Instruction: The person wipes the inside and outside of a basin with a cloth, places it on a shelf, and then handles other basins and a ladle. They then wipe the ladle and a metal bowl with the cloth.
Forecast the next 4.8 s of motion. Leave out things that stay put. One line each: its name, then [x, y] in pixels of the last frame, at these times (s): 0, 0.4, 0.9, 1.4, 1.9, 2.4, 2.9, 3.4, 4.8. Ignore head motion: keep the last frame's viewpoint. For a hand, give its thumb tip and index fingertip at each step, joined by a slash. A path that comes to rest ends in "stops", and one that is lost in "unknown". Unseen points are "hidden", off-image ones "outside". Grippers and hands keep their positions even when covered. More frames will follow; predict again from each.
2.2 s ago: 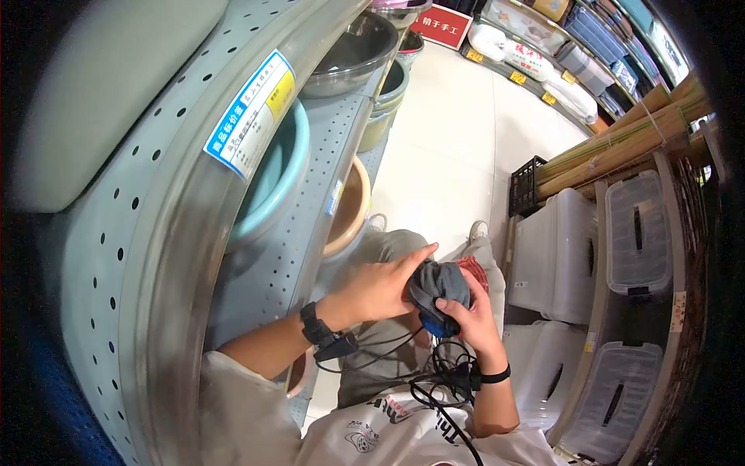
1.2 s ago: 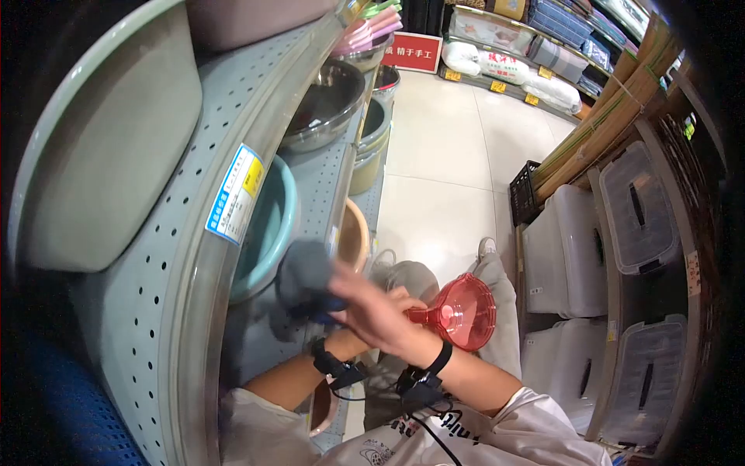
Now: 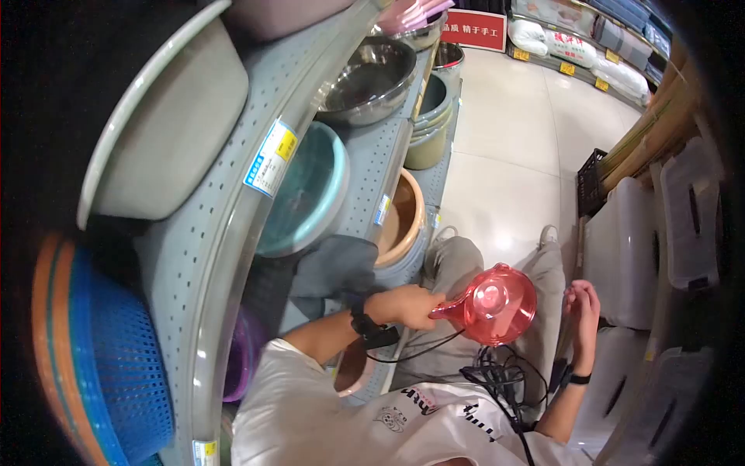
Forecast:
translucent red plastic ladle: [495, 305] [508, 311] [490, 295] [466, 296] [423, 316] [412, 303] [403, 289] [401, 296] [411, 297]
left hand: [431, 321]/[434, 304] [440, 329]/[441, 312] [448, 354]/[451, 343] [421, 350]/[424, 344] [402, 336]/[404, 340] [411, 314]/[411, 321] [399, 308]/[400, 315] [402, 328]/[398, 329] [429, 222]/[436, 219]
right hand: [577, 287]/[572, 286] [540, 283]/[550, 269] [546, 282]/[557, 267] [546, 282]/[556, 267] [552, 286]/[563, 271] [549, 285]/[559, 270] [545, 283]/[555, 268] [534, 277]/[543, 263] [542, 280]/[549, 267]

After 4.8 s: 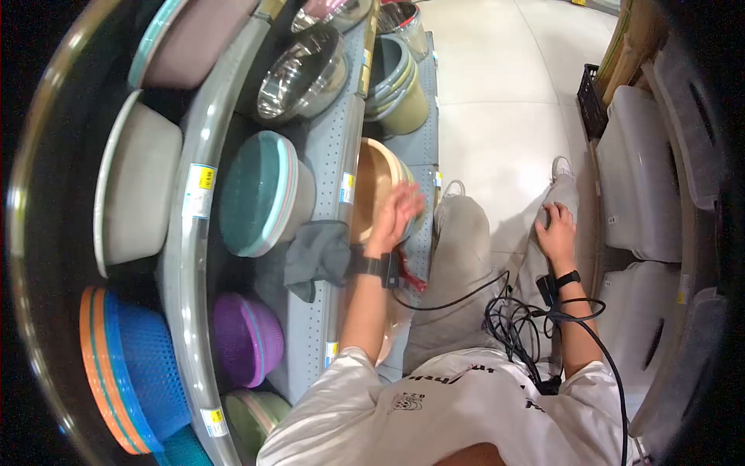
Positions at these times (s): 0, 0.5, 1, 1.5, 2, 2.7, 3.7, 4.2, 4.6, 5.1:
large stainless steel bowl: [302, 75] [302, 75] [306, 72] [313, 70] [314, 67] [503, 217] [511, 243] stops
left hand: [395, 188]/[405, 182] [286, 91]/[309, 93] [295, 100]/[304, 100] [312, 114]/[319, 109] [312, 115]/[321, 111] [429, 252]/[440, 242] [341, 126]/[338, 119] [349, 107]/[348, 96] [346, 109]/[347, 99] [348, 131]/[345, 119]
right hand: [541, 221]/[548, 205] [551, 223]/[557, 208] [554, 218]/[559, 204] [555, 221]/[559, 208] [552, 221]/[556, 209] [601, 216]/[582, 204] [584, 258]/[592, 225] stops

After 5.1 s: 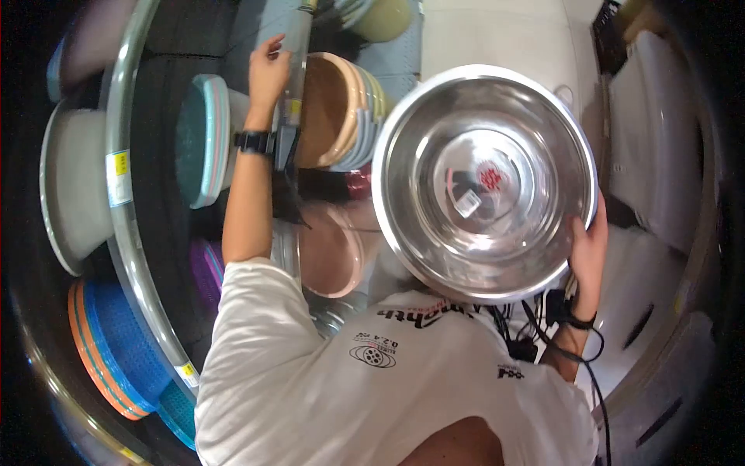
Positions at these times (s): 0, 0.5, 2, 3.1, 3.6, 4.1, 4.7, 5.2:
gray and blue cloth: [286, 196] [286, 196] [246, 218] [481, 172] [466, 203] [432, 166] [499, 159] [500, 187]
large stainless steel bowl: [484, 184] [485, 193] [431, 191] [426, 195] stops
left hand: [286, 50]/[284, 37] [409, 189]/[409, 140] [393, 243]/[399, 226] [387, 250]/[387, 233] stops
right hand: [574, 218]/[590, 183] [575, 214]/[593, 185] [248, 197]/[241, 190] [477, 179]/[483, 149] [463, 221]/[457, 187] [428, 182]/[404, 167] [496, 165]/[488, 145] [493, 199]/[496, 169]

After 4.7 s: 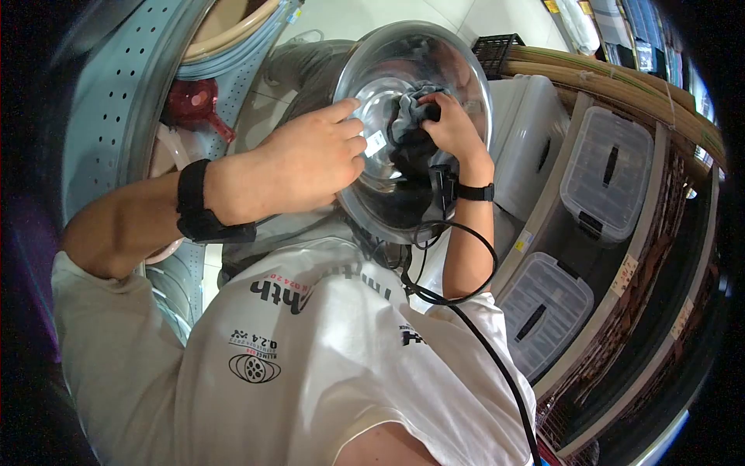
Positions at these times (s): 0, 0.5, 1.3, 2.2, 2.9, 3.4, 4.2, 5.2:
gray and blue cloth: [414, 114] [409, 139] [386, 167] [367, 146] [378, 99] [409, 101] [399, 149] [369, 163]
right hand: [427, 120]/[424, 101] [418, 150]/[423, 124] [397, 197]/[411, 154] [372, 149]/[365, 114] [396, 105]/[398, 71] [425, 110]/[431, 86] [409, 168]/[426, 150] [380, 193]/[379, 157]

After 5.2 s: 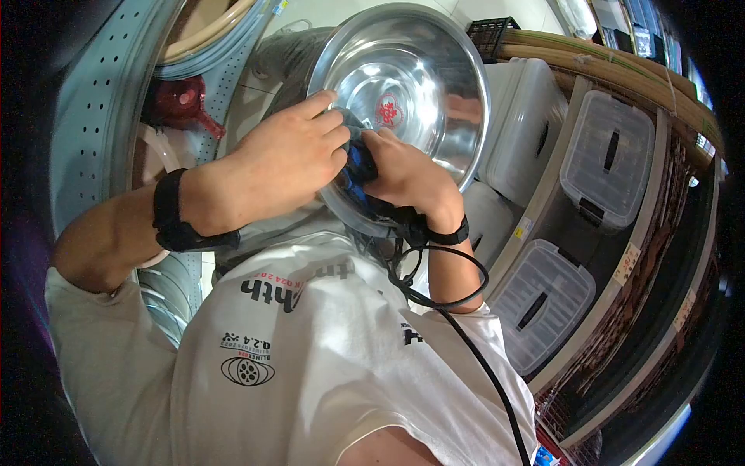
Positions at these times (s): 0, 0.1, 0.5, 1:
gray and blue cloth: [357, 154] [356, 152] [353, 156] [358, 138]
right hand: [370, 185]/[368, 148] [368, 182]/[367, 145] [366, 172]/[367, 138] [364, 157]/[368, 119]

